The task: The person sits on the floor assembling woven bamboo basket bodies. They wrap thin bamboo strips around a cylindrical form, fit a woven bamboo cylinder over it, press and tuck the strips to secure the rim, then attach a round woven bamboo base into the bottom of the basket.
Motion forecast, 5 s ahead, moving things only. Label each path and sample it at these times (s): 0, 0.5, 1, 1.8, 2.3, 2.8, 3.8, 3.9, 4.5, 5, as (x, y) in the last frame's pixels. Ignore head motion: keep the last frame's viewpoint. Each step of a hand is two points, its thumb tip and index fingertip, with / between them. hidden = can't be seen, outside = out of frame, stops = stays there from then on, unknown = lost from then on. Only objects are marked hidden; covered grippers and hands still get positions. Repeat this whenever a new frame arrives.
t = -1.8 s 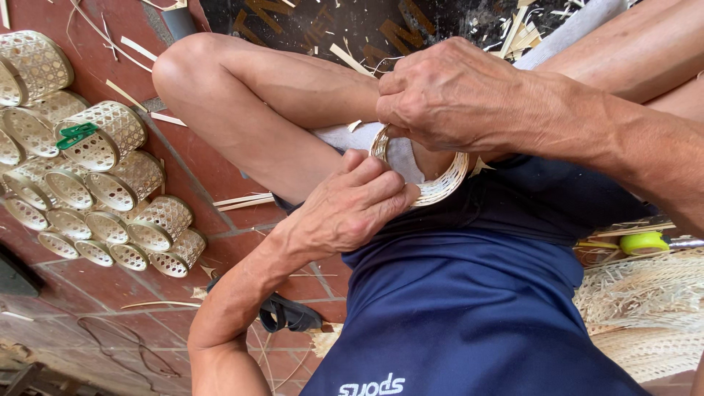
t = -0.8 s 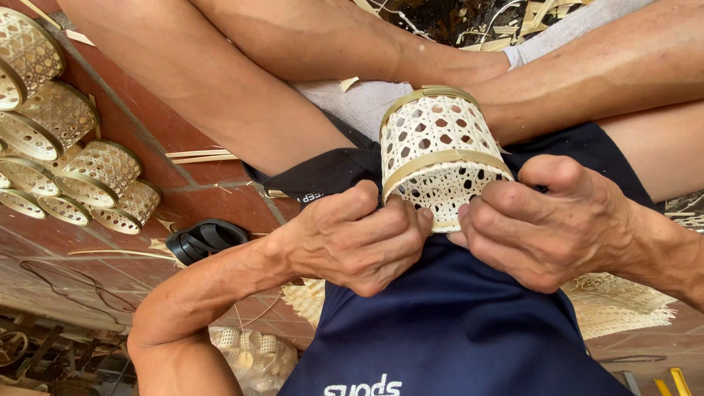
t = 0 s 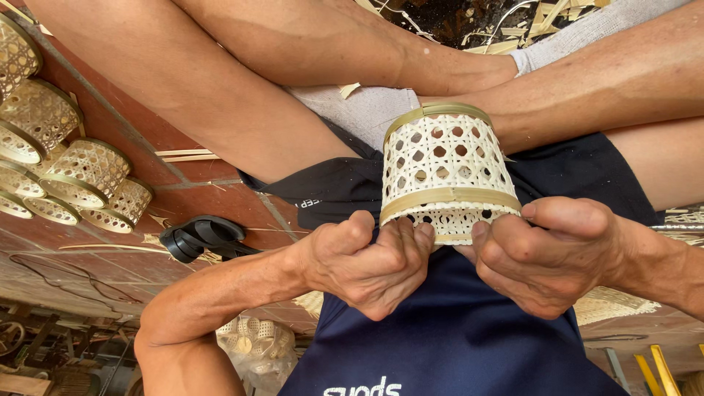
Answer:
woven bamboo cylinder basket body: (448, 171) (445, 165) (449, 162) (441, 169) (438, 166) (444, 163) (442, 160) (446, 160) (457, 157) (463, 157)
left hand: (402, 233)/(410, 220) (406, 224)/(409, 216) (404, 230)/(411, 214) (406, 223)/(409, 224) (409, 209)/(402, 225) (418, 206)/(411, 220) (433, 247)/(452, 211) (434, 249)/(453, 212) (390, 226)/(411, 207) (390, 227)/(398, 209)
right hand: (476, 247)/(490, 241) (478, 237)/(480, 231) (500, 231)/(503, 222) (485, 241)/(489, 237) (477, 231)/(491, 233) (477, 224)/(490, 226) (493, 234)/(503, 225) (499, 238)/(503, 227) (475, 237)/(467, 219) (485, 249)/(478, 226)

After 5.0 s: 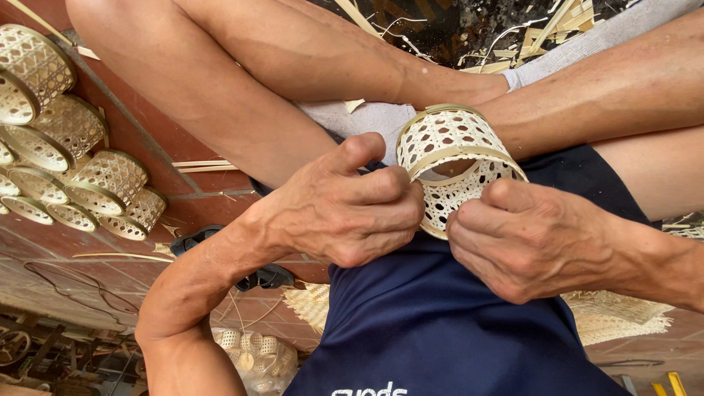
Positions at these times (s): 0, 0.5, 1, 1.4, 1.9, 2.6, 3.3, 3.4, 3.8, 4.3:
woven bamboo cylinder basket body: (458, 165) (461, 169) (439, 179) (454, 205) (471, 213) outside outside outside (459, 51) (470, 47)
left hand: (389, 229)/(396, 212) (406, 240)/(399, 231) (464, 242)/(437, 242) (429, 175)/(425, 148) (434, 197)/(445, 174) outside outside outside (442, 71)/(428, 49) (457, 81)/(448, 71)
right hand: (482, 253)/(474, 231) (487, 252)/(478, 235) (493, 193)/(510, 164) (482, 172)/(518, 176) (492, 166)/(528, 169) outside unknown

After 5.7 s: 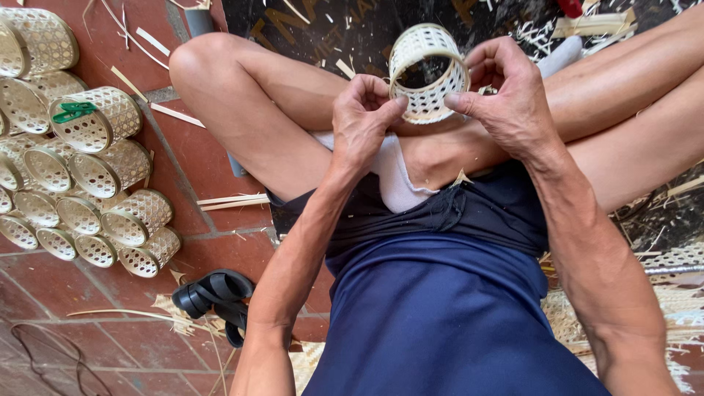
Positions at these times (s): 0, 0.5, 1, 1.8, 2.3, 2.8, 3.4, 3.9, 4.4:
woven bamboo cylinder basket body: (428, 75) (433, 58) (427, 41) (418, 40) (418, 24) (425, 4) (433, 13) (399, 50) (405, 55)
round woven bamboo base: hidden hidden hidden hidden hidden outside outside (484, 20) (484, 20)
left hand: (405, 96)/(391, 94) (411, 75)/(393, 76) (408, 68)/(391, 68) (380, 50)/(374, 32) (391, 43)/(380, 17) (381, 16)/outside (372, 25)/(383, 11) (392, 74)/(379, 39) (381, 63)/(380, 37)
right hand: (447, 97)/(466, 63) (447, 73)/(459, 28) (436, 67)/(459, 7) (449, 26)/(455, 26) unknown

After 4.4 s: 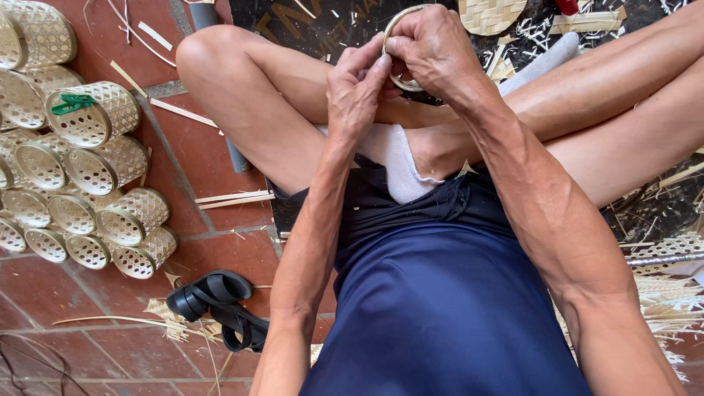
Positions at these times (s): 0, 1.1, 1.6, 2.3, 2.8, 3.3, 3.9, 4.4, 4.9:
woven bamboo cylinder basket body: (411, 48) (415, 49) (419, 57) (420, 61) (415, 77) (416, 77) (435, 79) (431, 104) (480, 149)
left hand: (387, 57)/(386, 32) (396, 60)/(395, 25) (392, 64)/(395, 35) (389, 67)/(393, 42) (391, 73)/(396, 54) (393, 75)/(401, 53) (389, 59)/(399, 48) (389, 99)/(392, 89) (414, 154)/(421, 133)
right hand: (391, 41)/(391, 53) (399, 39)/(398, 48) (397, 59)/(394, 64) (400, 60)/(392, 63) (401, 58)/(395, 69) (409, 55)/(397, 69) (461, 17)/(457, 29) (457, 28)/(448, 29) (523, 101)/(522, 85)

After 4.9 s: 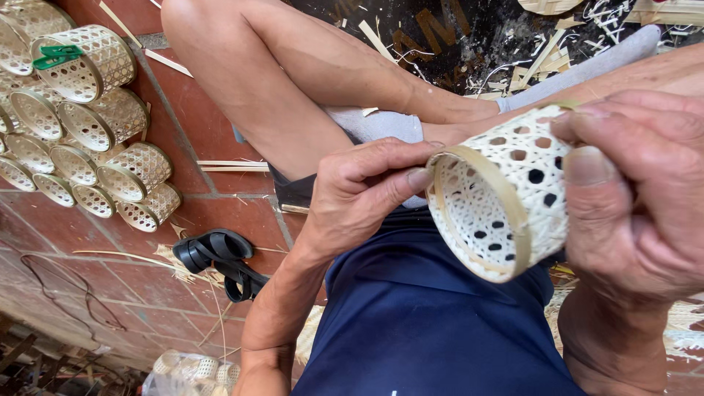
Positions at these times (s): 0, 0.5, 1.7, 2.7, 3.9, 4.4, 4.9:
woven bamboo cylinder basket body: (506, 192) (523, 216) (467, 274) (461, 298) (464, 242) (463, 167) (445, 136)
left hand: (426, 177)/(439, 153) (436, 187)/(451, 158) (432, 230)/(429, 223) (443, 261)/(446, 253) (431, 221)/(442, 192) (405, 168)/(418, 107) (421, 95)/(404, 102)
right hand: (574, 151)/(578, 127) (603, 203)/(611, 173) (472, 242)/(488, 223) (473, 262)/(502, 253) (482, 209)/(507, 210) (511, 152)/(499, 110) (475, 100)/(477, 86)

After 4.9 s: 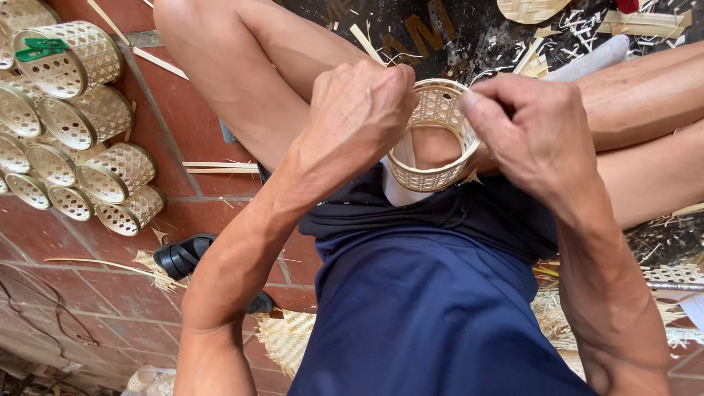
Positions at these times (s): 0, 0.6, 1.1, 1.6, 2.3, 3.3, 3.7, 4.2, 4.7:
woven bamboo cylinder basket body: (432, 134) outside (439, 5) (447, 17) (430, 3) outside outside outside outside
round woven bamboo base: (532, 4) (532, 4) (532, 4) (532, 4) outside outside outside outside (466, 20)
left hand: (409, 94)/(392, 100) outside (392, 8)/outside (417, 22)/outside (377, 35)/(380, 10) outside (402, 18)/outside (408, 9)/outside (399, 3)/outside
right hand: (461, 98)/(462, 86) (471, 2)/outside (464, 0)/outside outside outside outside outside (435, 27)/outside (448, 35)/(466, 21)

